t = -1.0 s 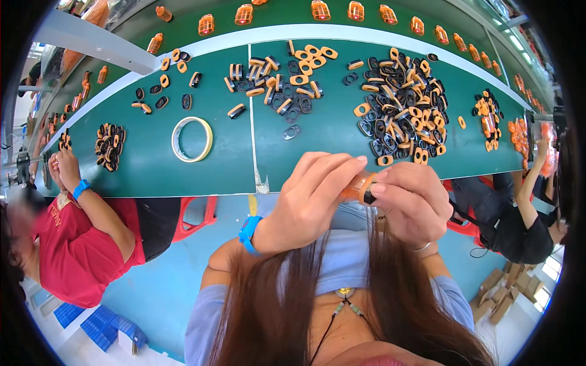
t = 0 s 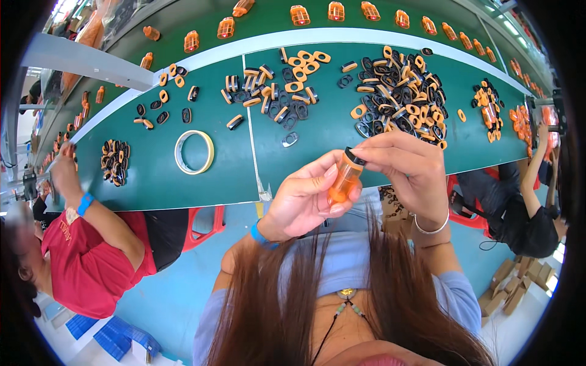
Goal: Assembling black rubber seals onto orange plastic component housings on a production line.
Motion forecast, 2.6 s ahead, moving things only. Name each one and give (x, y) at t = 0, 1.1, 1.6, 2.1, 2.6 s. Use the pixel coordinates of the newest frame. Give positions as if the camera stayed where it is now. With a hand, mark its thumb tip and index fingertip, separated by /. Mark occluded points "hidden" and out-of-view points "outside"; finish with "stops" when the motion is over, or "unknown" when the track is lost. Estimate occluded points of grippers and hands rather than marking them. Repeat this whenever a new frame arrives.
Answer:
orange translucent plastic housing: (345, 180) (353, 165) (350, 157) outside outside
black rubber seal: (355, 156) (356, 150) (352, 144) hidden hidden
orange translucent plastic housing: (336, 11) (336, 11) (336, 11) (336, 11) outside
left hand: (329, 163)/(355, 159) (337, 157)/(355, 150) (342, 155)/(352, 141) outside (315, 4)/outside
right hand: (375, 162)/(360, 150) (378, 156)/(366, 148) (375, 153)/(366, 145) (397, 110)/(394, 87) (393, 83)/(381, 70)

